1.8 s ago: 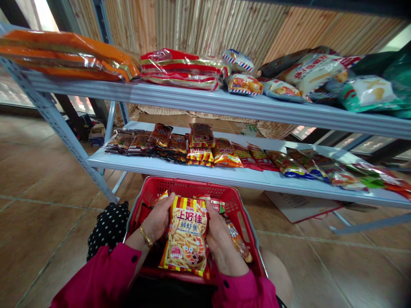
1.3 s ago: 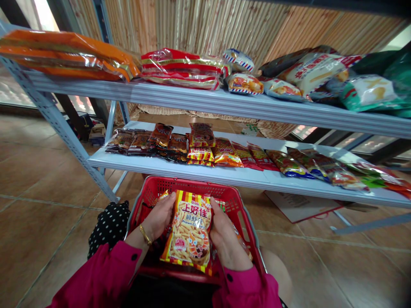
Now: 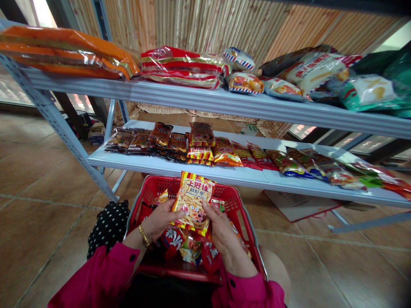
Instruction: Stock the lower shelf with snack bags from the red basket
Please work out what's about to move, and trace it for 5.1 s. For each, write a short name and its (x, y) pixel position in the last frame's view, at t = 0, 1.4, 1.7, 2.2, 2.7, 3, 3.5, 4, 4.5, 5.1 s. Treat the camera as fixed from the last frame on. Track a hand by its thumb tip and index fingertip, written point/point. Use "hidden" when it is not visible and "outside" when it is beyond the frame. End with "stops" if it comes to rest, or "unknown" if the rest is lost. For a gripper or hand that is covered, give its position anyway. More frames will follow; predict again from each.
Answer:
yellow striped prawn cracker bag: (193, 203) (185, 193) (188, 194) (191, 195) (195, 201) (196, 201) (198, 204) (193, 205) (186, 197) (193, 193)
left hand: (187, 213)/(188, 202) (182, 203)/(180, 194) (182, 204)/(182, 199) (181, 207)/(180, 201) (182, 214)/(182, 204) (183, 216)/(183, 204) (183, 219)/(184, 206) (183, 216)/(187, 204) (181, 208)/(181, 199) (181, 209)/(179, 199)
right hand: (203, 203)/(200, 203) (199, 216)/(200, 209) (198, 213)/(199, 208) (202, 212)/(203, 208) (202, 208)/(201, 204) (202, 209)/(199, 204) (205, 203)/(206, 202) (203, 206)/(201, 202) (200, 211)/(201, 208) (206, 206)/(207, 204)

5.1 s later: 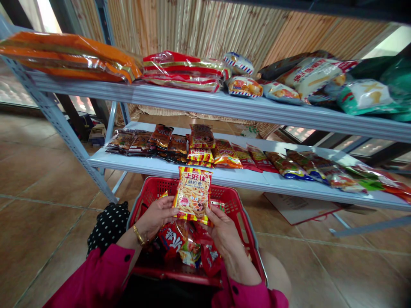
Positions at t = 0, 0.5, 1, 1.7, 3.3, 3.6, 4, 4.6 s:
yellow striped prawn cracker bag: (193, 194) (192, 188) (197, 169) (209, 126) (206, 129) (204, 130) (204, 129) (202, 127)
left hand: (181, 210)/(179, 201) (179, 204)/(179, 194) (183, 184)/(182, 174) (197, 131)/(196, 127) (200, 134)/(196, 132) (200, 134)/(195, 132) unknown
right hand: (206, 208)/(206, 206) (208, 207)/(208, 202) (211, 189)/(211, 182) (221, 133)/(225, 131) (219, 138)/(223, 135) (217, 136)/(222, 136) (218, 134)/(222, 135) (217, 165)/(222, 164)

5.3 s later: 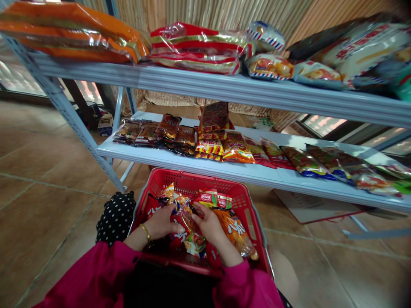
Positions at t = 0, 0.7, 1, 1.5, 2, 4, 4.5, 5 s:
red and black snack bag: (181, 222) (179, 222) (180, 219) (179, 222) (187, 216) (186, 229) (196, 217) (190, 210)
left hand: (182, 231)/(182, 209) (179, 231)/(182, 217) (182, 217)/(184, 209) (180, 201)/(185, 199) (188, 191)/(185, 193) (182, 189)/(185, 189) (193, 215)/(196, 201) (190, 208)/(192, 197)
right hand: (193, 216)/(191, 203) (195, 210)/(198, 199) (194, 208)/(195, 201) (189, 215)/(186, 206) (196, 203)/(195, 196) (199, 197)/(200, 196) unknown

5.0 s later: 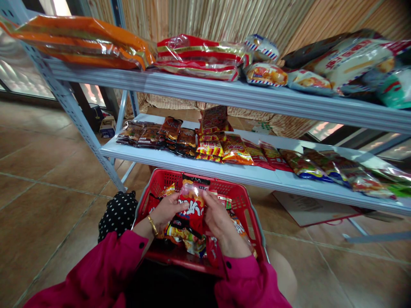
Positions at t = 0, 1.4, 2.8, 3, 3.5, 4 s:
red and black snack bag: (192, 206) (181, 190) (192, 203) (184, 211) (183, 219) (185, 214)
left hand: (192, 206)/(193, 196) (172, 187)/(169, 184) (185, 204)/(186, 198) (181, 192)/(183, 192) (180, 191)/(179, 193) (181, 190)/(184, 192)
right hand: (204, 191)/(202, 190) (191, 200)/(197, 199) (196, 200)/(197, 200) (191, 205)/(190, 204) (197, 192)/(199, 193) (204, 187)/(205, 189)

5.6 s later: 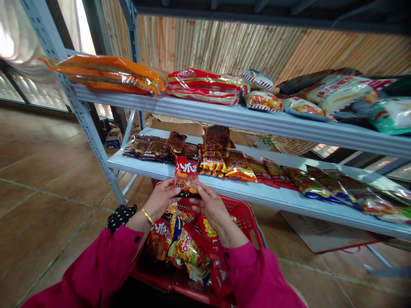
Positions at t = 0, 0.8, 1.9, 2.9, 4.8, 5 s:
red and black snack bag: (187, 176) (190, 140) (192, 145) stops
red and black snack bag: (158, 237) (158, 237) (158, 237) (161, 238) (189, 219) (186, 225)
left hand: (182, 189)/(180, 181) (187, 149)/(183, 147) (180, 168)/(181, 168) (169, 211)/(174, 210) (190, 209)/(190, 210) (181, 193)/(184, 203)
right hand: (196, 187)/(197, 184) (197, 152)/(201, 152) (201, 168)/(204, 164) (177, 218)/(180, 216) (203, 196)/(202, 198) (198, 197)/(200, 200)

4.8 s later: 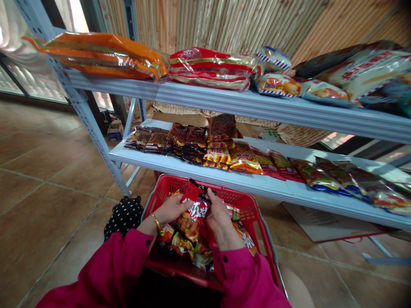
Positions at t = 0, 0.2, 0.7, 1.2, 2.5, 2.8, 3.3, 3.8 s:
red and black snack bag: (193, 211) (190, 217) (189, 218) (200, 210) (205, 196) (196, 191) (188, 183) (197, 188)
left hand: (195, 202)/(194, 202) (184, 186)/(188, 195) (184, 187)/(185, 191) (192, 198)/(195, 205) (194, 200)/(195, 203) (194, 201)/(192, 199) (188, 192)/(187, 191) (196, 199)/(193, 195)
right hand: (207, 188)/(206, 190) (202, 189)/(204, 192) (199, 190)/(198, 194) (213, 187)/(209, 187) (205, 196)/(207, 196) (208, 196)/(203, 198) (202, 208)/(205, 211) (202, 199)/(199, 199)

